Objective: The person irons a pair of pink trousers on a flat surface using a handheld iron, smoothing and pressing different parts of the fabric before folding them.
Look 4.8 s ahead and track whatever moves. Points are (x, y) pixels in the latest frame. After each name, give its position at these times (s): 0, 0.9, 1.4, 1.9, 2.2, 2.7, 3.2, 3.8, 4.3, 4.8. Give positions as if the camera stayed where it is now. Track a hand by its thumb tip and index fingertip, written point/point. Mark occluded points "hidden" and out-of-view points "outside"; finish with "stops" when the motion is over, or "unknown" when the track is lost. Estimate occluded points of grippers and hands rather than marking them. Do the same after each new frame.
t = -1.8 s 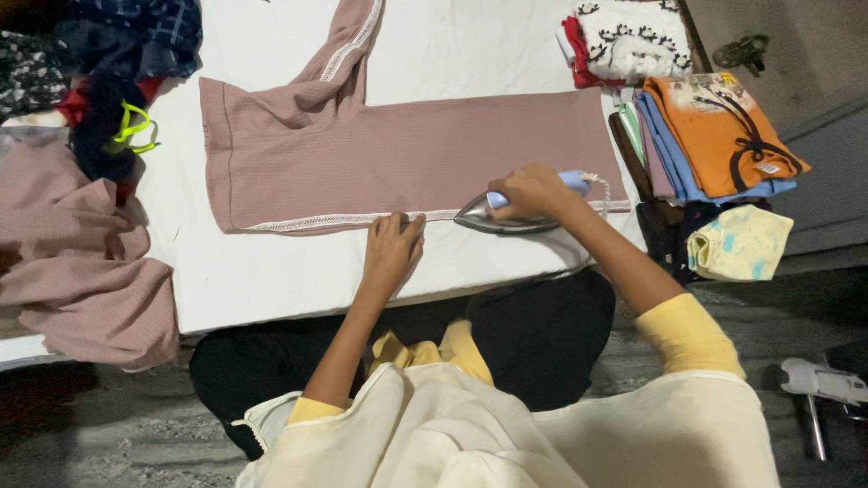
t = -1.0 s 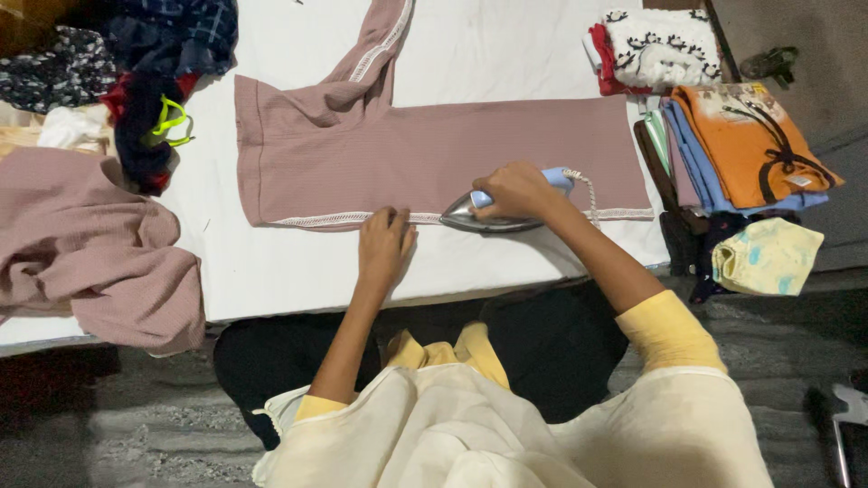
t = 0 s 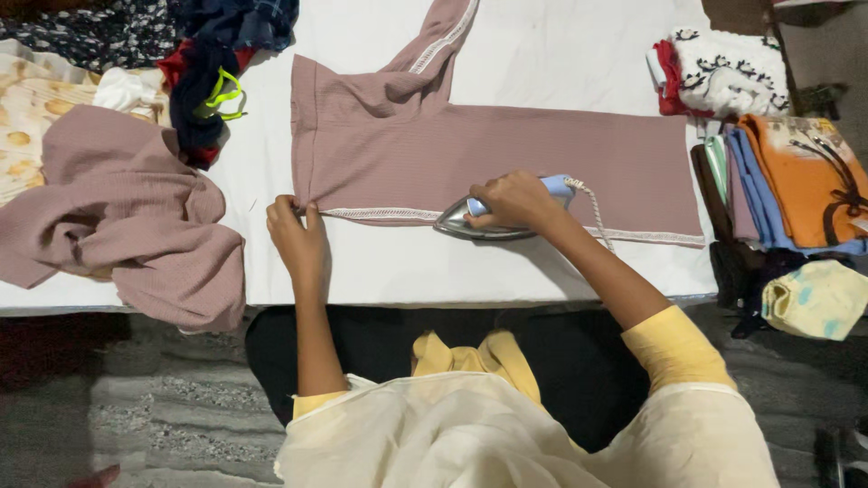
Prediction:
blue and white clothes iron: (499, 211) (431, 191) (408, 184) (402, 183) (400, 182) (405, 183) (406, 188) stops
pink trousers with white lace stripe: (468, 160) (465, 143) (470, 144) (468, 140) (466, 138) (470, 137) (471, 136) (473, 143) stops
left hand: (313, 205)/(301, 205) (298, 199)/(287, 191) (296, 187)/(293, 201) (295, 181)/(291, 191) (289, 178)/(290, 189) (289, 175)/(289, 184) (290, 178)/(288, 185) (302, 197)/(302, 189) (308, 209)/(294, 182) (314, 201)/(290, 179)
right hand: (467, 216)/(483, 199) (396, 212)/(406, 187) (371, 196)/(387, 176) (363, 194)/(380, 171) (360, 193)/(379, 173) (367, 196)/(386, 173) (368, 203)/(384, 179) (354, 192)/(374, 173) (359, 201)/(385, 184) (357, 192)/(378, 178)

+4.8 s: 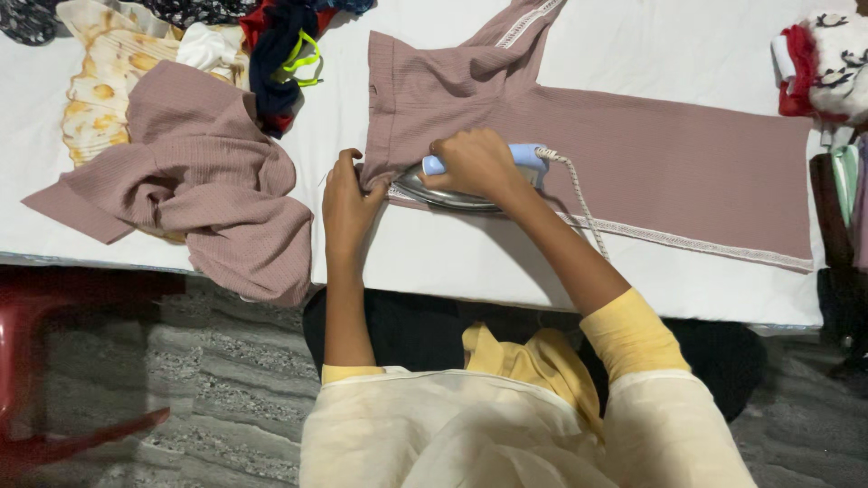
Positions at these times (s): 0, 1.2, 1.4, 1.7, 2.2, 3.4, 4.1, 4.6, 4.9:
blue and white clothes iron: (469, 179) (505, 166) (502, 158) (495, 144) (492, 128) (515, 130) (579, 133) (590, 138) (611, 187)
pink trousers with white lace stripe: (556, 136) (566, 120) (568, 113) (577, 117) (574, 123) (591, 129) (557, 159) (568, 146) (568, 146)
left hand: (381, 183)/(359, 157) (377, 87)/(364, 86) (378, 86)/(367, 78) (384, 83)/(368, 87) (386, 114)/(370, 116) (378, 122)/(382, 78) (383, 115)/(379, 76) (376, 97)/(375, 72) (375, 93)/(376, 74)
right hand: (426, 177)/(448, 164) (459, 159)/(481, 148) (459, 157)/(478, 143) (450, 136)/(474, 123) (442, 116)/(466, 107) (469, 127)/(489, 112) (537, 108)/(559, 102) (553, 127)/(564, 110) (575, 177)/(590, 164)

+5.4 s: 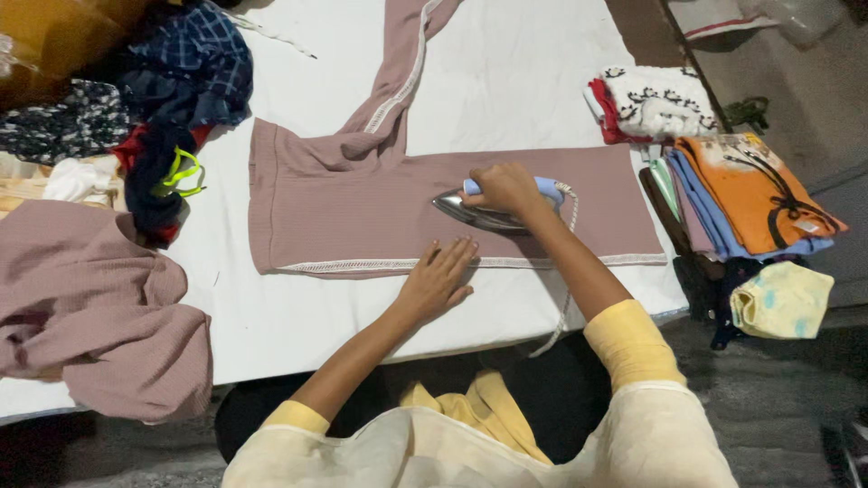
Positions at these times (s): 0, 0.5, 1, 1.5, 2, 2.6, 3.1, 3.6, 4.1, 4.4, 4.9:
blue and white clothes iron: (499, 206) (495, 170) (519, 225) (526, 188) (522, 162) (516, 212) (476, 206) (465, 162) (480, 187) (507, 209) (506, 170)
left hand: (468, 284)/(469, 244) (464, 284)/(465, 266) (455, 279)/(454, 270) (453, 281)/(451, 274) (451, 279)/(447, 273) (444, 269)/(436, 265) (445, 265)/(436, 268) (443, 261)/(436, 263) (445, 260)/(436, 262) (446, 259)/(440, 256) (449, 268)/(446, 257)
right hand: (461, 199)/(481, 188) (459, 147)/(479, 146) (485, 219)/(498, 206) (493, 173)/(509, 167) (489, 136)/(511, 138) (486, 214)/(496, 198) (439, 200)/(454, 184) (427, 149)/(448, 139) (443, 181)/(459, 167) (470, 204)/(485, 189) (466, 150)/(492, 146)

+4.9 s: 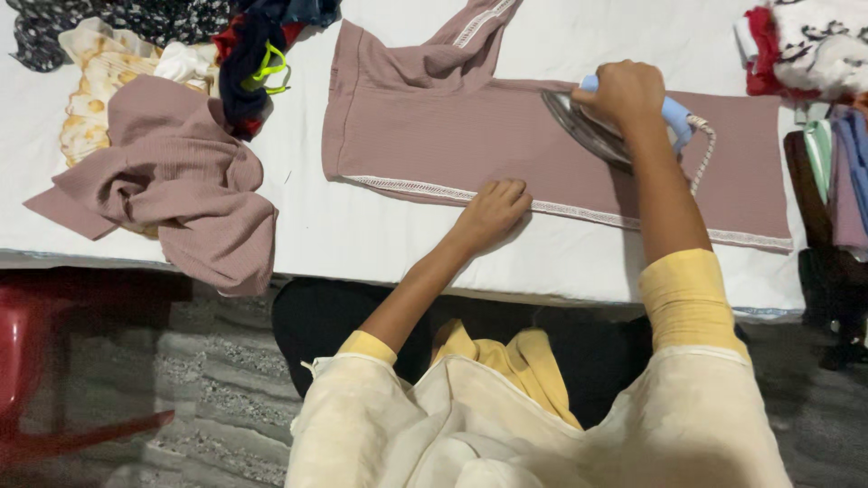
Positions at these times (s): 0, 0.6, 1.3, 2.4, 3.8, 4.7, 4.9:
blue and white clothes iron: (617, 122) (633, 124) (632, 159) (651, 110) (659, 144) (662, 138) (663, 155)
right hand: (576, 92)/(608, 92) (600, 78)/(633, 84) (596, 128)/(620, 127) (632, 53)/(657, 71) (625, 114)/(649, 112) (629, 106)/(658, 105) (628, 124)/(655, 125)

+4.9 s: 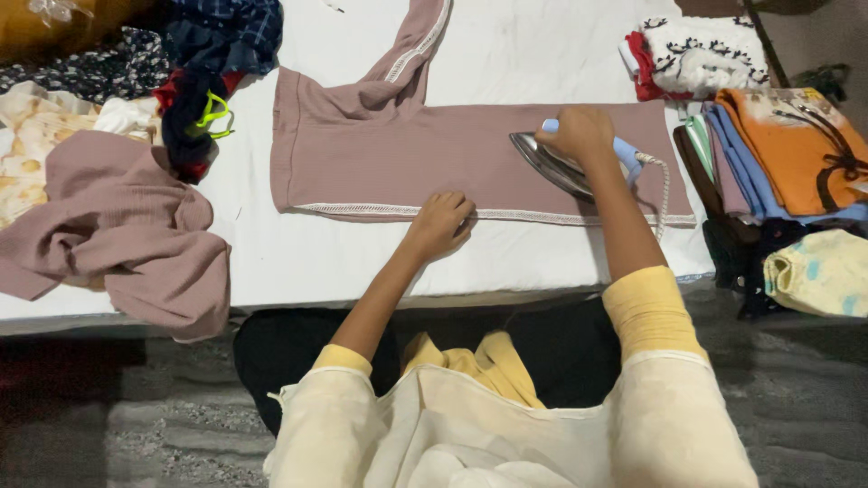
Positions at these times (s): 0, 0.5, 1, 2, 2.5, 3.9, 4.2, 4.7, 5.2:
blue and white clothes iron: (576, 157) (571, 181) (586, 127) (549, 161) (544, 146) (567, 208) (561, 242) (562, 253) (561, 276)
left hand: (470, 225)/(470, 215) (472, 220)/(470, 211) (472, 224)/(474, 214) (475, 216)/(471, 209) (471, 223)/(466, 216) (406, 185)/(404, 187) (407, 191)/(406, 194) (428, 205)/(422, 207) (545, 338)/(541, 301)
right hand: (541, 135)/(565, 133) (533, 163)/(554, 158) (550, 103)/(575, 104) (510, 165)/(530, 153) (509, 127)/(529, 124) (512, 230)/(527, 207) (498, 252)/(515, 237) (509, 276)/(531, 270) (597, 313)/(585, 282)

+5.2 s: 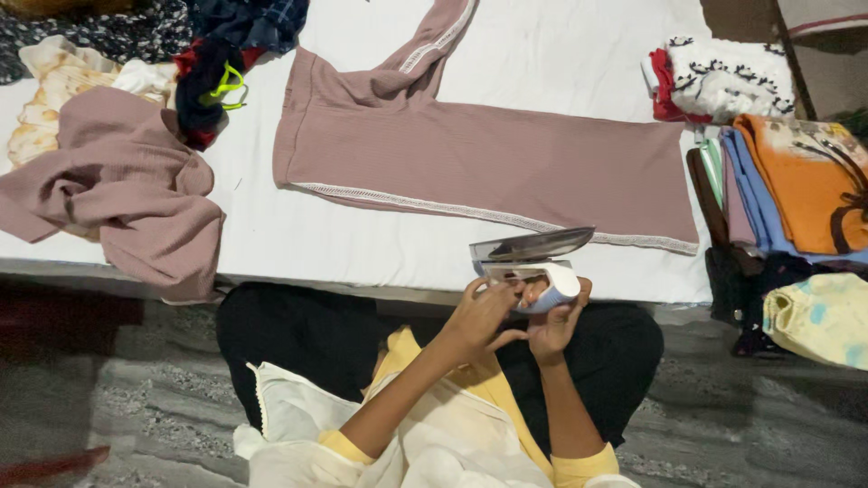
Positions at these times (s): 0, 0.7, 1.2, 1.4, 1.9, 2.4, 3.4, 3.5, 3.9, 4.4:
blue and white clothes iron: (536, 266) (434, 244) (179, 148) (192, 136) (212, 141) (205, 145) stops
left hand: (519, 333)/(518, 295) (454, 290)/(451, 273) (250, 207)/(240, 179) (253, 196)/(242, 170) (266, 199)/(253, 175) (330, 209)/(319, 176) (330, 193)/(328, 184) (327, 194)/(325, 183) (333, 198)/(324, 183) (325, 190)/(322, 179)
right hand: (570, 310)/(563, 279) (574, 259)/(564, 251) (541, 245)/(541, 237) (540, 244)/(544, 235) (543, 244)/(554, 231) (584, 248)/(605, 237) (635, 222)/(664, 219) (655, 214)/(688, 213) (674, 221)/(697, 219) (701, 211)/(722, 206)

